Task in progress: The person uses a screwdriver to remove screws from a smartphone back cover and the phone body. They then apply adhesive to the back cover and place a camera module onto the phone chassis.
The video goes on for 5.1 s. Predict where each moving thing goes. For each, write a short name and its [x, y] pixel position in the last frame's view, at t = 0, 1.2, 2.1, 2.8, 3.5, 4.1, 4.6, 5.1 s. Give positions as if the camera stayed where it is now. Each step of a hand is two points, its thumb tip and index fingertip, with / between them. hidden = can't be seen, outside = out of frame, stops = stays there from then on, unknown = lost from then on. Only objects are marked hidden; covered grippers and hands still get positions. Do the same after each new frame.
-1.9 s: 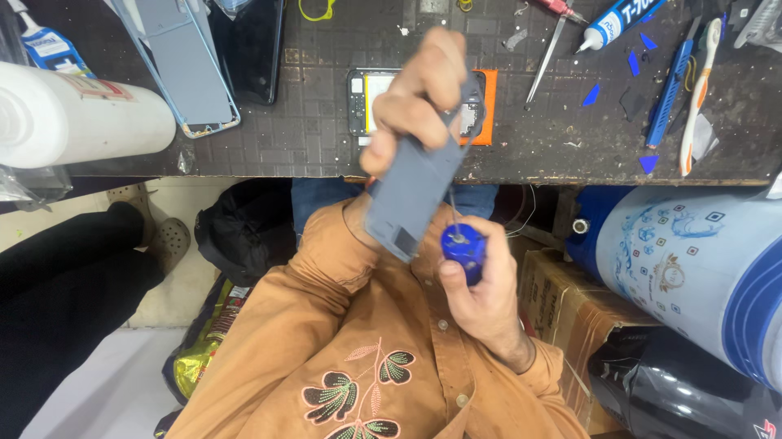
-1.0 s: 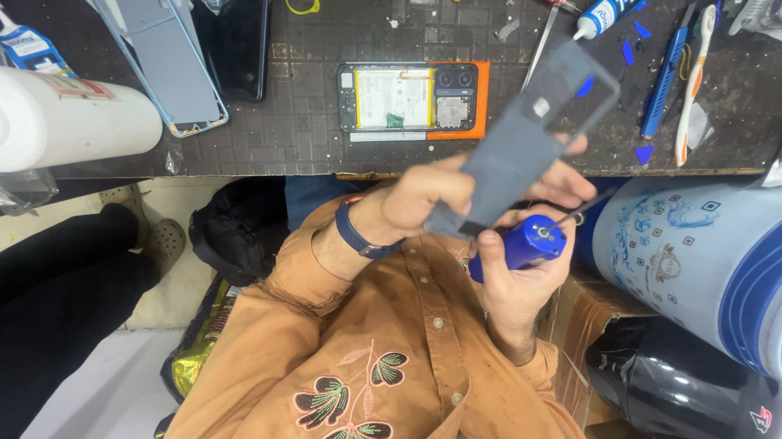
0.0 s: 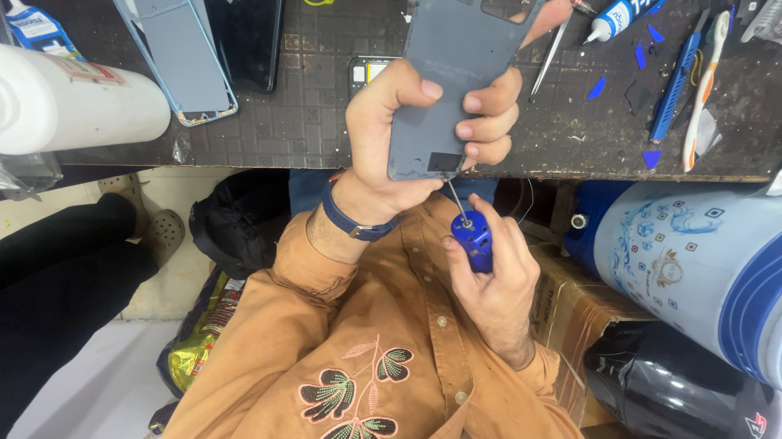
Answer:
left hand: [431, 91]/[543, 34] [420, 93]/[531, 28] [435, 91]/[552, 51] [434, 38]/[544, 52] [436, 39]/[541, 55] [436, 38]/[539, 56] [430, 36]/[531, 53] [436, 39]/[541, 58]
right hand: [449, 237]/[475, 197] [444, 235]/[466, 203] [450, 235]/[471, 208] [443, 240]/[464, 209] stops

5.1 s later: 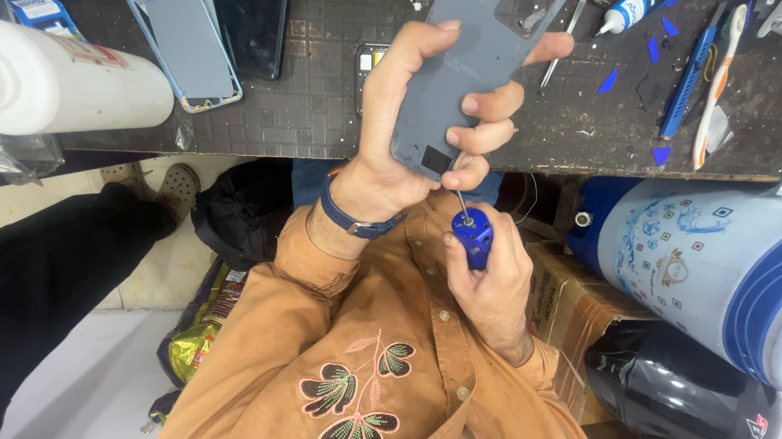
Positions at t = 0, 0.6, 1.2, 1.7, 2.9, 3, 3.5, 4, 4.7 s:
gray phone back cover: [467, 68] [467, 66] [462, 65] [468, 71] [487, 85] [484, 85] [480, 78] [498, 116] [535, 167]
blue electric screwdriver: [473, 235] [468, 237] [469, 233] [486, 229] [480, 230] [476, 231] [480, 231] [525, 238] [555, 235]
left hand: [452, 23]/[561, 47] [456, 29]/[559, 50] [451, 26]/[554, 47] [453, 35]/[556, 39] [466, 45]/[558, 77] [463, 43]/[560, 74] [459, 41]/[558, 71] [484, 133]/[554, 107] [505, 202]/[568, 156]
right hand: [450, 232]/[470, 209] [446, 233]/[465, 210] [447, 231]/[466, 206] [463, 225]/[484, 205] [458, 227]/[479, 201] [455, 227]/[476, 203] [458, 226]/[481, 204] [494, 223]/[525, 212] [516, 214]/[556, 205]

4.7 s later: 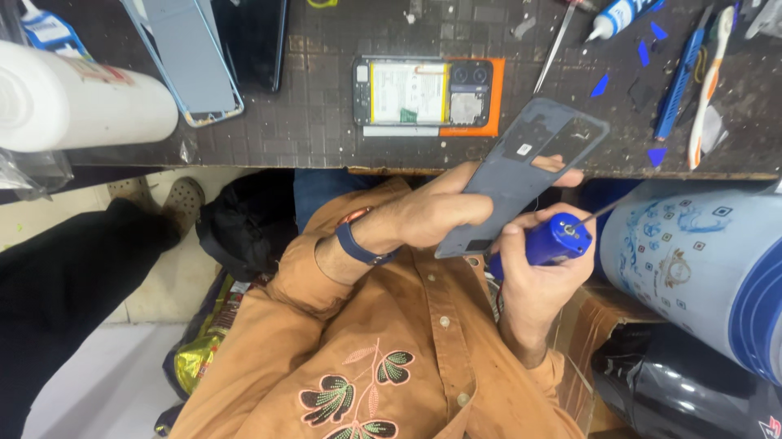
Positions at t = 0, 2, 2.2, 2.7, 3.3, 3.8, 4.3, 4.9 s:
blue electric screwdriver: [546, 244] [570, 236] [566, 235] [566, 235] [569, 236] [561, 246] [603, 251] [569, 256]
phone body with exposed battery: [423, 93] [423, 93] [423, 93] [420, 93] [423, 98] [470, 228] [549, 190] [469, 141]
left hand: [495, 212]/[555, 166] outside [436, 85]/[403, 20] [407, 132]/[410, 50] [407, 145]/[421, 57] [438, 242]/[508, 212] [508, 218]/[572, 129] [494, 213]/[522, 117]
right hand: [508, 223]/[546, 214] [544, 216]/[566, 210] [541, 216]/[561, 210] [543, 217]/[562, 210] [542, 218]/[560, 215] [525, 247]/[545, 226] [576, 254]/[596, 231] [547, 262]/[572, 224]

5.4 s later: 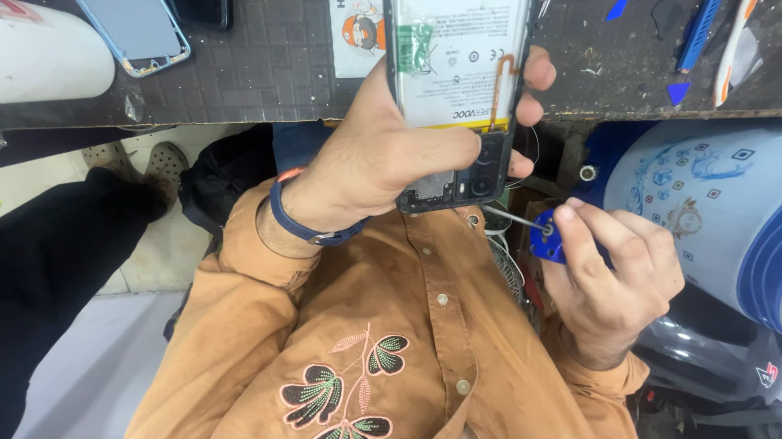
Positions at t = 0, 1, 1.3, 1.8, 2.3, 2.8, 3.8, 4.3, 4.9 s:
blue electric screwdriver: [556, 237] [565, 228] [560, 223] [549, 221] [533, 223] [528, 221] [521, 219] stops
phone body with exposed battery: [457, 73] [466, 76] [470, 70] [449, 59] [429, 47] [410, 43] stops
left hand: [476, 146]/[522, 45] [482, 151]/[535, 25] [486, 141]/[535, 21] [480, 121]/[517, 23] [472, 104]/[477, 41] [463, 93]/[463, 41] [459, 87]/[461, 47] [458, 86]/[457, 50] [457, 85]/[455, 49]
right hand: [556, 217]/[558, 205] [566, 204]/[555, 199] [560, 205]/[550, 197] [557, 207]/[548, 186] [529, 221]/[543, 173] [512, 223]/[536, 169] [504, 223]/[527, 168] stops

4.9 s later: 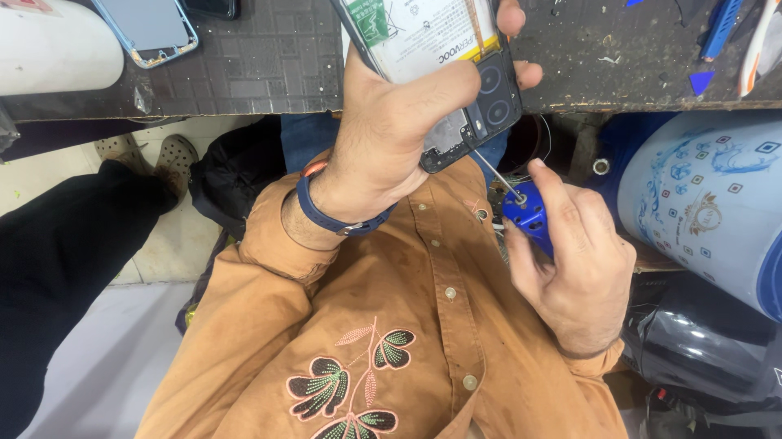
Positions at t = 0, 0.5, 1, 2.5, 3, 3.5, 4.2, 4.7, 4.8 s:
blue electric screwdriver: [529, 213] [526, 215] [524, 217] [510, 223] [506, 227] [498, 231] [528, 232] [663, 201] [663, 193]
phone body with exposed battery: [419, 30] [421, 30] [419, 30] [378, 40] [360, 69] [366, 76] [391, 53] [542, 85] [554, 98]
left hand: [471, 74]/[470, 35] [472, 74]/[471, 32] [471, 73]/[471, 31] [461, 75]/[482, 31] [413, 107]/[444, 47] [402, 137]/[438, 57] [384, 67]/[480, 24] [541, 96]/[576, 57] [562, 107]/[591, 73]
right hand: [513, 221]/[536, 162] [511, 226]/[533, 164] [509, 227]/[532, 166] [493, 234]/[523, 169] [486, 235]/[516, 174] [480, 237]/[509, 176] [505, 234]/[540, 189] [608, 189]/[650, 172] [603, 184]/[647, 166]

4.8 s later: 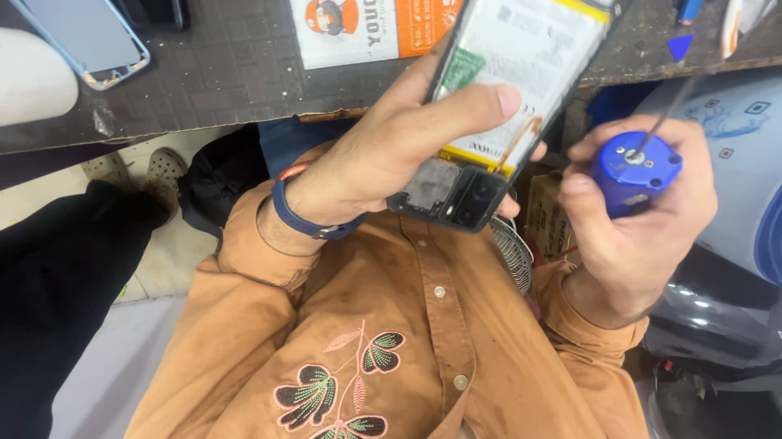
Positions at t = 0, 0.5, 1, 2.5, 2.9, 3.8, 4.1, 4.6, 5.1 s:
blue electric screwdriver: [633, 173] [606, 193] [608, 216] [586, 212] [586, 207] [578, 211] stops
phone body with exposed battery: [507, 85] [517, 78] [500, 62] [494, 62] [491, 59] [486, 59] stops
left hand: [510, 95]/[545, 57] [521, 150]/[522, 26] [512, 126]/[503, 10] [512, 117]/[504, 19] [505, 114]/[499, 26] stops
right hand: [572, 169]/[616, 147] [560, 192]/[603, 145] [594, 229]/[615, 168] [575, 225]/[585, 160] [573, 232]/[587, 155] [567, 230]/[577, 161] [559, 231]/[569, 166] [556, 228]/[567, 164] [553, 226]/[566, 163]

